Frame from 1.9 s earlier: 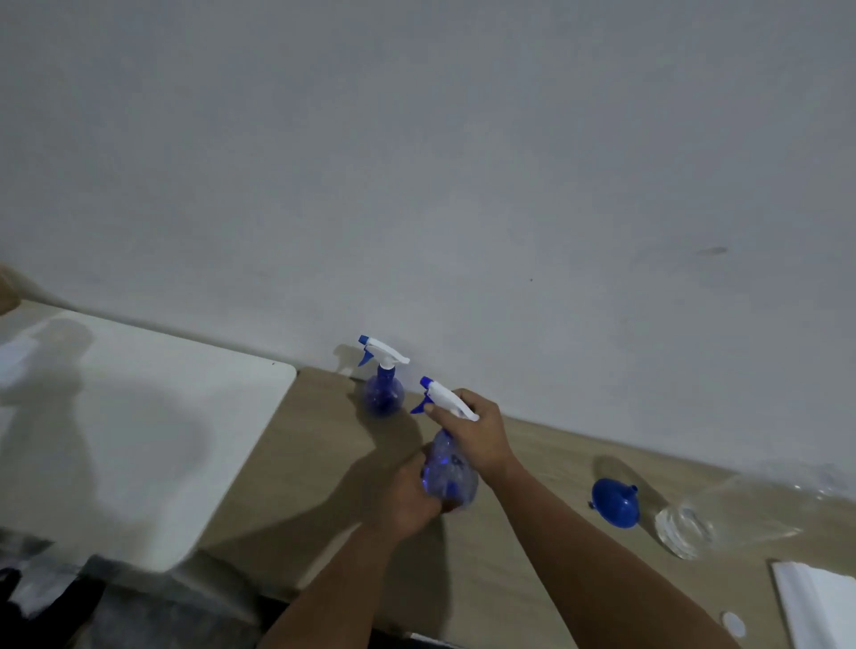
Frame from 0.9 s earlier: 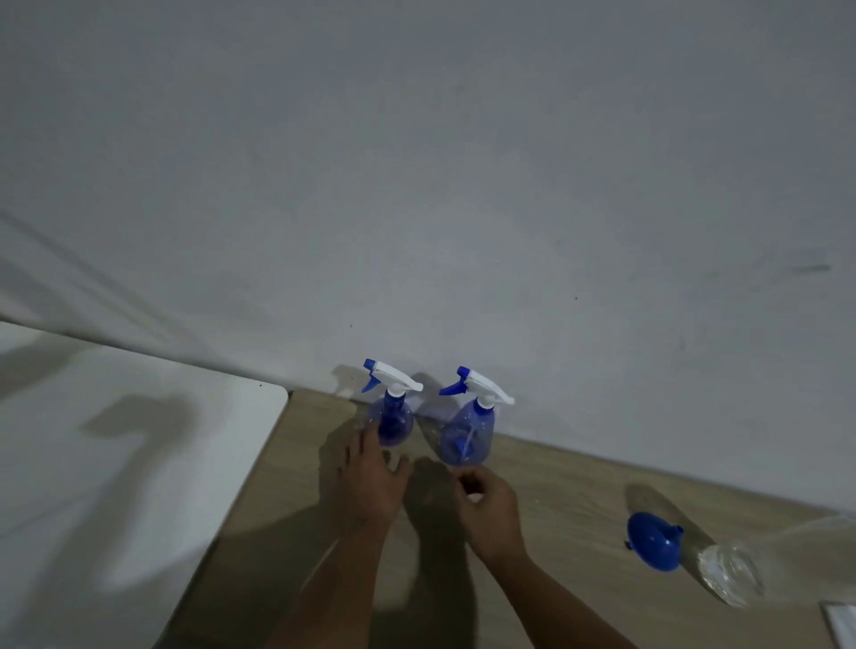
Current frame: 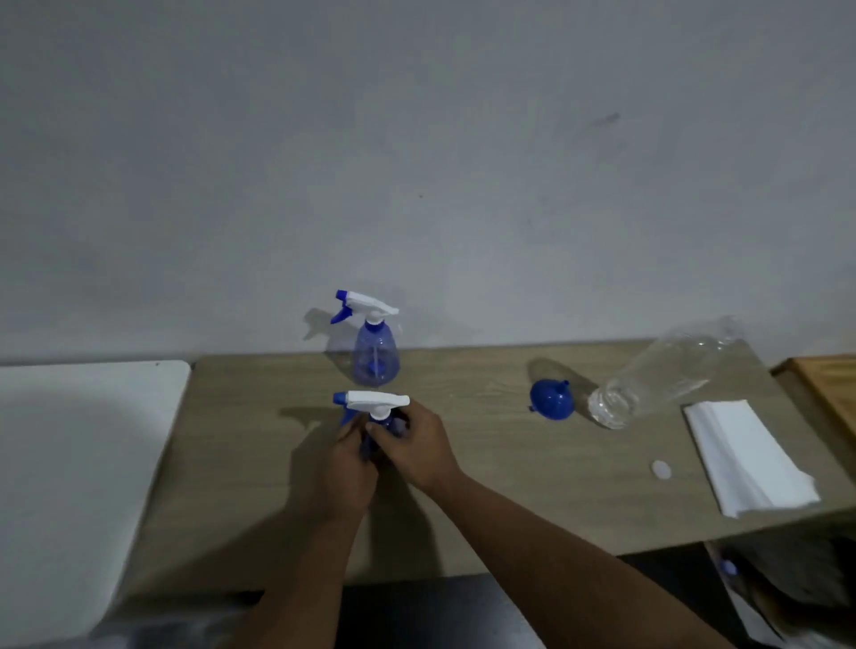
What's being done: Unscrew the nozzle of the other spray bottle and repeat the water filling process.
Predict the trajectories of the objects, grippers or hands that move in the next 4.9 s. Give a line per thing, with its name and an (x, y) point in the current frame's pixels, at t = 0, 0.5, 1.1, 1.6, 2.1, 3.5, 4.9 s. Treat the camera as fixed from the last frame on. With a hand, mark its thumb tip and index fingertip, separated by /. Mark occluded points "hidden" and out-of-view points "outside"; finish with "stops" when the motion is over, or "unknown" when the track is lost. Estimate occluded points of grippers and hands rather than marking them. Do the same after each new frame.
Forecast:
dark blue spray bottle body: (376, 435) (563, 478) (583, 496) (585, 503) (591, 497) (560, 478) (570, 492)
white and blue spray nozzle: (373, 404) (571, 448) (584, 466) (583, 470) (657, 362) (584, 451) (584, 451)
blue funnel: (551, 397) (551, 397) (551, 397) (551, 397) (551, 397) hidden (594, 449)
left hand: (365, 457)/(367, 425) (556, 480)/(556, 474) (589, 504)/(580, 497) (580, 507)/(577, 502) (609, 499)/(580, 496) (594, 487)/(557, 468) (592, 504)/(575, 495)
right hand: (375, 431)/(379, 414) (563, 469)/(586, 466) (592, 496)/(595, 477) (601, 498)/(594, 479) (671, 388)/(675, 404) (554, 400)/(550, 371) (602, 485)/(621, 455)

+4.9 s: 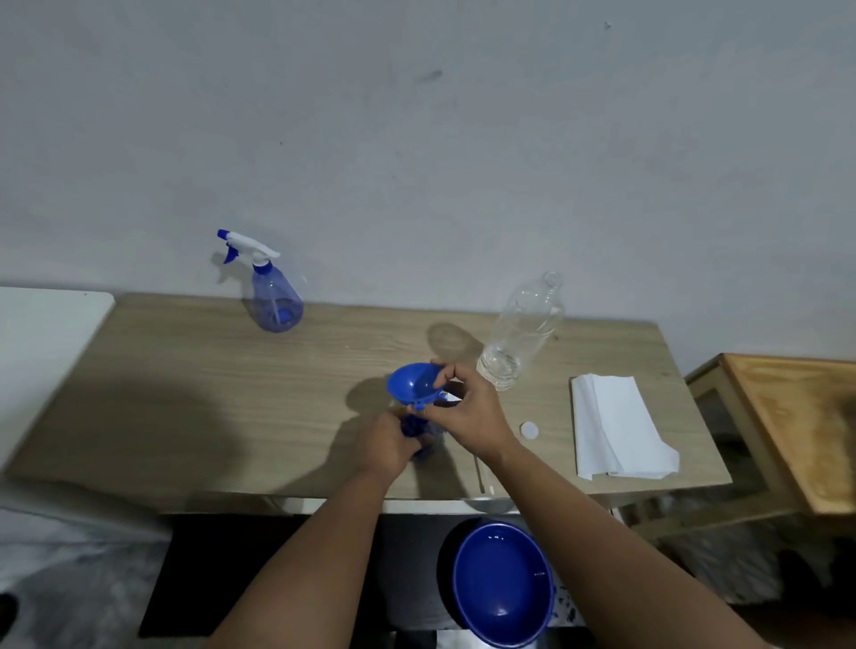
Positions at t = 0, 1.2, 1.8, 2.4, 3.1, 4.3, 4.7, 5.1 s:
dark blue spray bottle body: (419, 434) (422, 437) (424, 446) stops
blue funnel: (416, 384) (428, 399) stops
clear plastic water bottle: (522, 331) (521, 327) (535, 321) (537, 454) (545, 474) (545, 474) (544, 470) (542, 467)
left hand: (431, 444)/(420, 436) (444, 463)/(387, 384) (447, 462)/(393, 372) (452, 447)/(420, 378) (454, 441)/(431, 392) (450, 438)/(426, 384) stops
right hand: (414, 415)/(437, 391) (489, 331)/(531, 319) (507, 317)/(550, 267) (503, 444)/(493, 383) (510, 460)/(500, 400) (519, 467)/(505, 395) (520, 464)/(505, 389) (522, 459)/(505, 387)

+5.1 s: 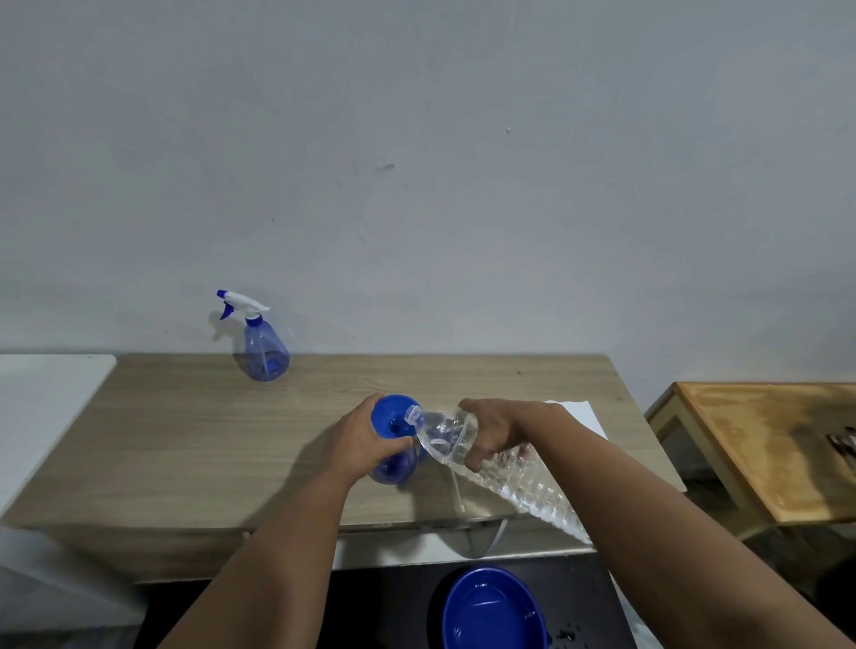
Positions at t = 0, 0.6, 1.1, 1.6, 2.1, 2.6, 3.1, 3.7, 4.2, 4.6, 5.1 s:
dark blue spray bottle body: (395, 463) (395, 463) (399, 455) (399, 455) (395, 457) (397, 463) (388, 445) (381, 450) (381, 449) (381, 450) (384, 456)
white and blue spray nozzle: (438, 438) (438, 438) (438, 438) (438, 438) (438, 438) (438, 438) (438, 438) (433, 434) (429, 431) (431, 429) (394, 331)
blue funnel: (395, 416) (397, 419) (399, 416) (399, 416) (397, 418) (383, 418) (407, 374) (408, 390) (420, 396) stops
clear plastic water bottle: (498, 467) (490, 421) (483, 356) stops
left hand: (414, 444)/(396, 403) (419, 445)/(400, 406) (418, 444)/(399, 405) (418, 444)/(397, 402) (412, 456)/(380, 398) (401, 460)/(389, 447) (398, 449)/(397, 433) (391, 452)/(390, 434) (394, 451)/(391, 441) (390, 454)/(390, 436) (392, 459)/(384, 456)
right hand: (479, 461)/(464, 404) (469, 418)/(468, 370) (467, 362)/(490, 327) (460, 379)/(499, 346) (457, 427)/(467, 434) (393, 450)/(390, 407) (402, 398)/(424, 372) (401, 402)/(427, 383) (439, 429)/(452, 430) (431, 437)/(441, 448) (389, 342)/(399, 339)

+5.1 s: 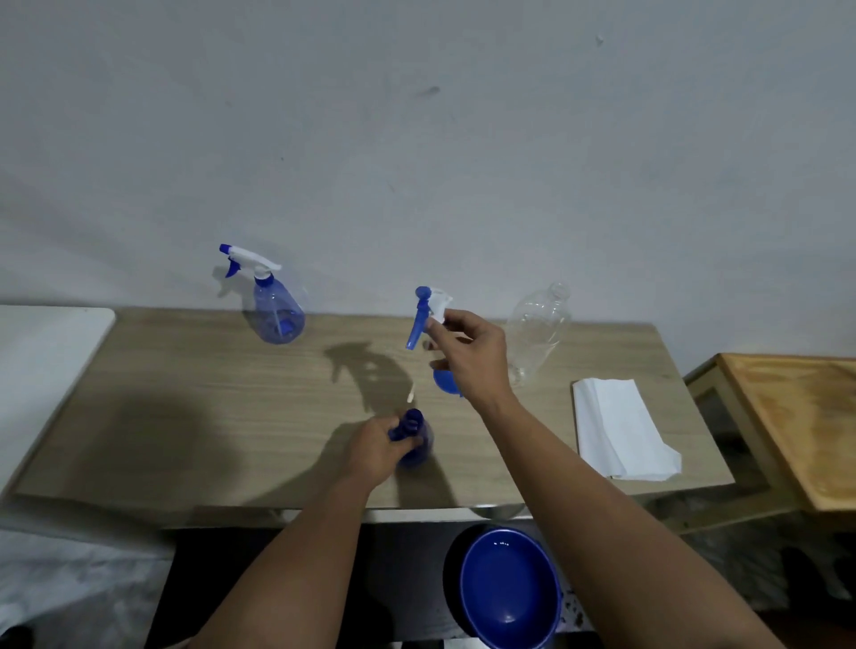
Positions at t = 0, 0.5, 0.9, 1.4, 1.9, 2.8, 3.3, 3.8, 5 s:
dark blue spray bottle body: (413, 439) (413, 444) (413, 444) (412, 446) (410, 448) (411, 449) (410, 448) (388, 453) (353, 530)
white and blue spray nozzle: (432, 308) (414, 403) (419, 405) (413, 409) (413, 409) (413, 411) (412, 409) (369, 376) (288, 451)
left hand: (423, 444)/(413, 438) (423, 441)/(409, 445) (417, 445)/(419, 426) (408, 444)/(414, 429) (402, 448)/(401, 444) (403, 447)/(402, 439) (403, 449)/(400, 446) (390, 453)/(388, 440) (229, 474)/(187, 442)
right hand: (428, 323)/(437, 318) (420, 417)/(412, 400) (423, 420)/(417, 403) (415, 424)/(414, 409) (408, 430)/(421, 419) (410, 431)/(420, 419) (406, 430)/(407, 417) (366, 401)/(357, 393) (264, 468)/(302, 480)

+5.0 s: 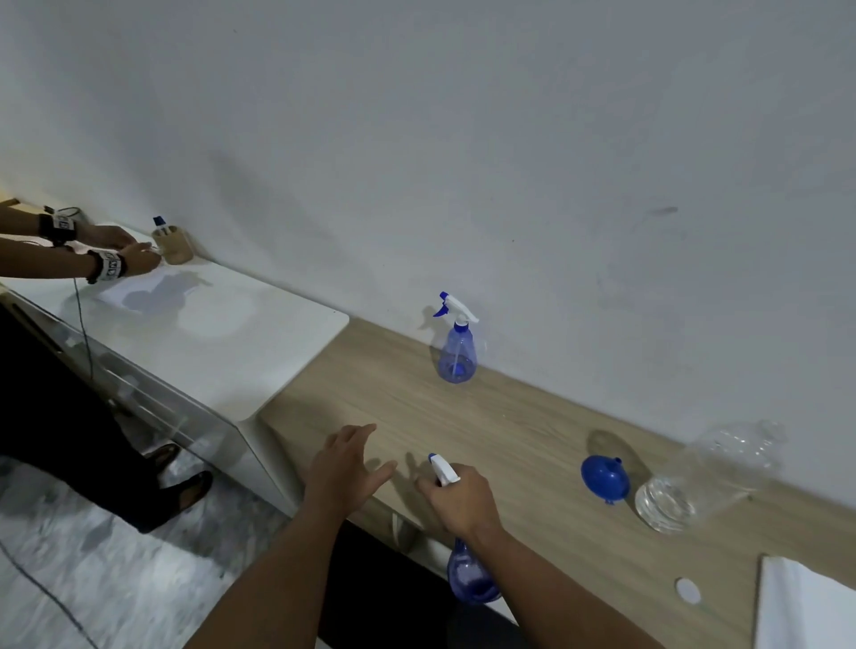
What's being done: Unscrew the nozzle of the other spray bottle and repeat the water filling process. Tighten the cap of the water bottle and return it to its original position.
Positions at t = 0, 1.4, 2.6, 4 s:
dark blue spray bottle body: (472, 570) (397, 390) (408, 345) (416, 346)
white and blue spray nozzle: (444, 470) (378, 327) (405, 306) (409, 309)
left hand: (395, 466)/(373, 429) (390, 399)/(393, 378) (400, 353)/(397, 350) (776, 506)/(722, 422)
right hand: (420, 475)/(445, 500) (374, 341)/(376, 341) (409, 344)/(420, 338) (702, 597)/(699, 596)

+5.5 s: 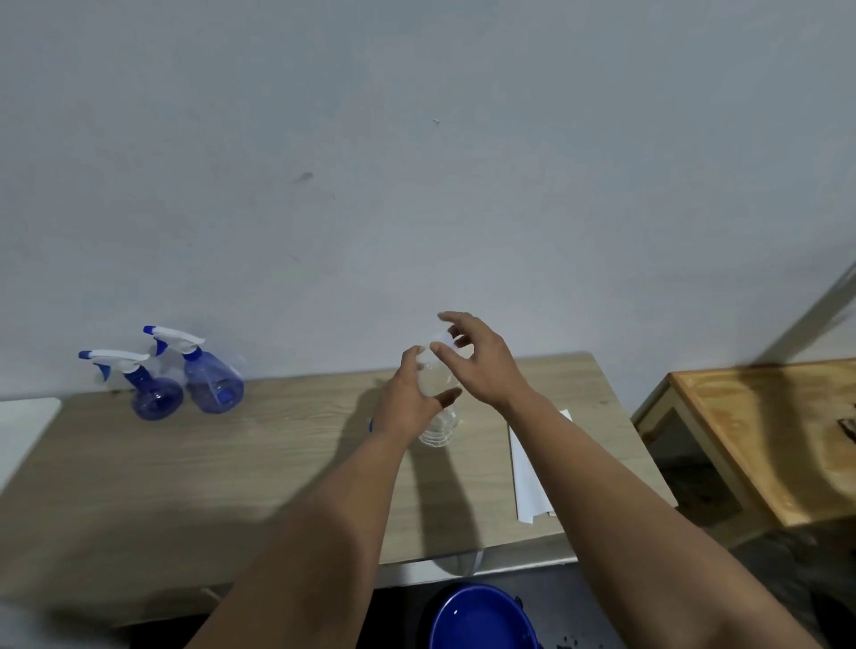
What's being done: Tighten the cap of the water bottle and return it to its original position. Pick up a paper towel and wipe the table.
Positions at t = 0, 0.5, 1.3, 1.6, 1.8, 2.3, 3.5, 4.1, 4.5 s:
blue funnel: (372, 426) (382, 423) (397, 420) (397, 418) (395, 412) (385, 374) (377, 382) stops
clear plastic water bottle: (437, 385) (437, 386) (440, 384) (437, 376) (436, 368) (422, 327) (420, 334) stops
white bottle cap: (443, 333) (436, 338) (442, 339) (438, 329) (440, 317) (421, 275) (421, 283) stops
left hand: (463, 389)/(425, 348) (448, 414)/(411, 355) (406, 434)/(387, 407) (406, 432)/(386, 403) (404, 424)/(384, 400) (390, 390)/(377, 370) (479, 440)/(466, 417) (535, 476)/(534, 461) (533, 470)/(535, 477)
right hand: (433, 346)/(439, 330) (425, 353)/(442, 340) (416, 398)/(443, 365) (415, 388)/(439, 358) (415, 376)/(441, 351) (403, 328)/(431, 305) (560, 378)/(568, 392) (601, 407)/(602, 421) (602, 424)/(600, 441)

